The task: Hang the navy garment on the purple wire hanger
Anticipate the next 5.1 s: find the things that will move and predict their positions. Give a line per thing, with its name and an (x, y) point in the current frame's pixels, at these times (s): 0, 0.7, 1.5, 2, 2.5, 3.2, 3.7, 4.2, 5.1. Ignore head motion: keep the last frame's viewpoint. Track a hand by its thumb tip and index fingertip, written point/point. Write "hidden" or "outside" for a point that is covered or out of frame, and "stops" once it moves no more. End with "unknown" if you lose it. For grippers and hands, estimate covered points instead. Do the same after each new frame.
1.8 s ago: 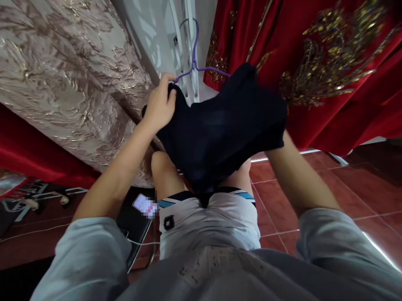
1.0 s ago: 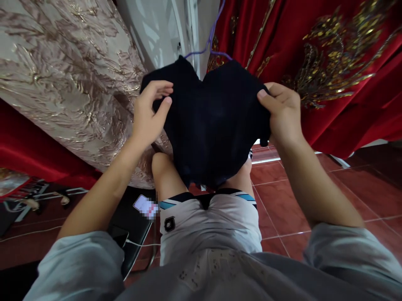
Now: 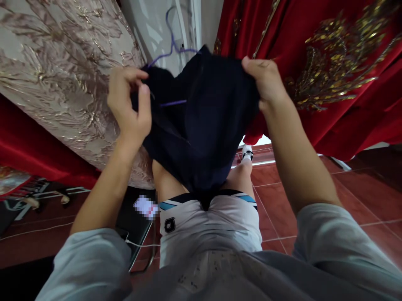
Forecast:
navy garment: (204, 121) (209, 129) (207, 132) (199, 130) (201, 139) (200, 168) (202, 158) (192, 147) (202, 137)
purple wire hanger: (175, 52) (191, 78) stops
left hand: (152, 91)/(150, 82) (200, 142)/(193, 134) (202, 157)/(198, 149) (207, 151)/(204, 155) (186, 90)/(182, 93) (183, 138)/(186, 139) (194, 170)/(183, 173) (147, 127)/(143, 135) (165, 100)/(163, 100)
right hand: (241, 60)/(238, 75) (219, 142)/(220, 149) (203, 155)/(204, 163) (195, 82)/(197, 100) (199, 114)/(205, 124) (199, 156)/(202, 148) (199, 118)/(201, 123) (217, 114)/(229, 119) (249, 107)/(258, 90)

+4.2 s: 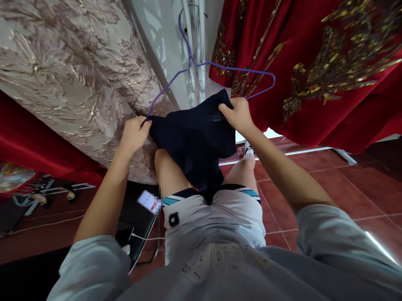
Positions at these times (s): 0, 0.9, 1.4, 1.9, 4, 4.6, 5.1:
navy garment: (196, 142) (206, 131) (218, 124) (209, 121) (206, 126) stops
purple wire hanger: (192, 66) (193, 66) (194, 63) (194, 63) (209, 66) stops
left hand: (149, 122)/(145, 130) (167, 92)/(165, 93) (170, 86)/(170, 87) (166, 84)/(167, 88) (179, 149)/(173, 144) (210, 158)/(208, 158) (206, 157)/(206, 150)
right hand: (221, 106)/(234, 112) (257, 98)/(266, 79) (260, 80)/(265, 90) unknown

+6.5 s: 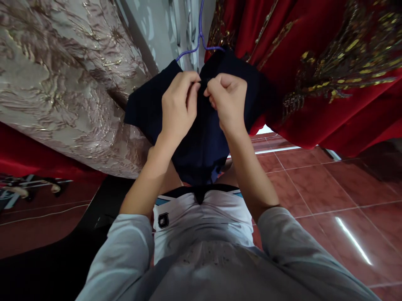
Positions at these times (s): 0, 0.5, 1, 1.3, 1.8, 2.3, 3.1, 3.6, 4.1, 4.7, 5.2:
navy garment: (202, 130) (191, 126) (204, 133) (199, 166) (196, 148) (196, 136) (210, 123) (202, 127) (204, 124) (214, 101) (168, 182)
purple wire hanger: (201, 47) (201, 47) (201, 47) (201, 47) (201, 47) (210, 39) (200, 43) (195, 48) (200, 49) outside (155, 148)
left hand: (201, 85)/(193, 85) (138, 69)/(140, 72) (158, 134)/(162, 137) (200, 136)/(201, 135) (179, 154)/(172, 156) (151, 95)/(158, 94) (157, 69)/(154, 75) (181, 61)/(181, 55) (152, 81)/(149, 85) (165, 76)/(169, 69) (164, 159)/(163, 165)
right hand: (206, 86)/(208, 97) (192, 119)/(198, 127) (205, 145)/(204, 151) (192, 152)/(190, 144) (200, 107)/(200, 108) (223, 110)/(220, 111) (259, 78)/(256, 86) unknown

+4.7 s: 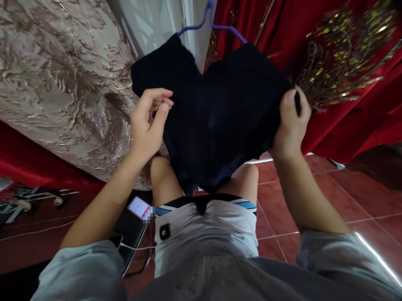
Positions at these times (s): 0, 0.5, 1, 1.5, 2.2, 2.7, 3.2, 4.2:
navy garment: (210, 117) (171, 188) (193, 117) (200, 131) (201, 133) (188, 128) (193, 137) (212, 130)
purple wire hanger: (209, 23) (161, 158) (170, 40) (182, 75) (178, 78) stops
left hand: (169, 102)/(173, 95) (168, 168)/(166, 173) (155, 106)/(157, 93) (185, 149)/(188, 146) (193, 163)/(183, 154) (198, 160)/(197, 161) (188, 110)/(189, 111) (165, 147)/(165, 153)
right hand: (282, 96)/(267, 105) (207, 149)/(203, 130) (266, 42)/(252, 66) (266, 99)/(262, 103) (196, 158)/(198, 170) (193, 112)/(188, 124) (190, 108)/(192, 124) (205, 155)/(200, 161)

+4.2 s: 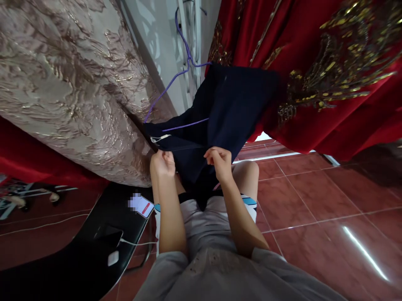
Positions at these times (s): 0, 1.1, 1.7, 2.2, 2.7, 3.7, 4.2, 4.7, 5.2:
navy garment: (217, 125) (195, 153) (199, 139) (213, 132) (212, 113) (187, 129) (198, 134) (199, 130) (196, 124)
purple wire hanger: (190, 66) (190, 66) (188, 65) (188, 66) (181, 53) (217, 69) (200, 63) (201, 67) (201, 67)
left hand: (167, 142)/(167, 149) (175, 164)/(170, 168) (161, 106)/(156, 99) (169, 89)/(161, 80) (166, 86)/(155, 77) (143, 118)/(161, 121) (168, 142)/(162, 137) (171, 156)/(156, 147) (199, 158)/(199, 159)
right hand: (209, 151)/(204, 157) (201, 116)/(204, 120) (234, 109)/(238, 94) unknown

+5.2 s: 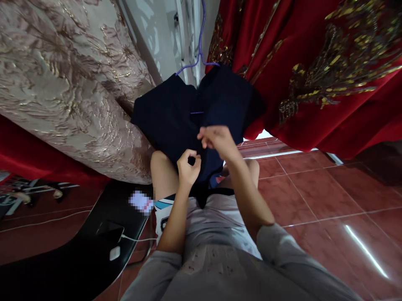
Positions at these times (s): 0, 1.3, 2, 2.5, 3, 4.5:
navy garment: (195, 121) (214, 139) (204, 145) (201, 145) (195, 145) (213, 125)
left hand: (198, 156)/(198, 157) (170, 140)/(173, 146) (198, 161)/(197, 155) unknown
right hand: (198, 125)/(199, 138) (215, 146)/(216, 157) (202, 107)/(203, 114) (202, 102)/(199, 103) (216, 113)/(224, 123) unknown

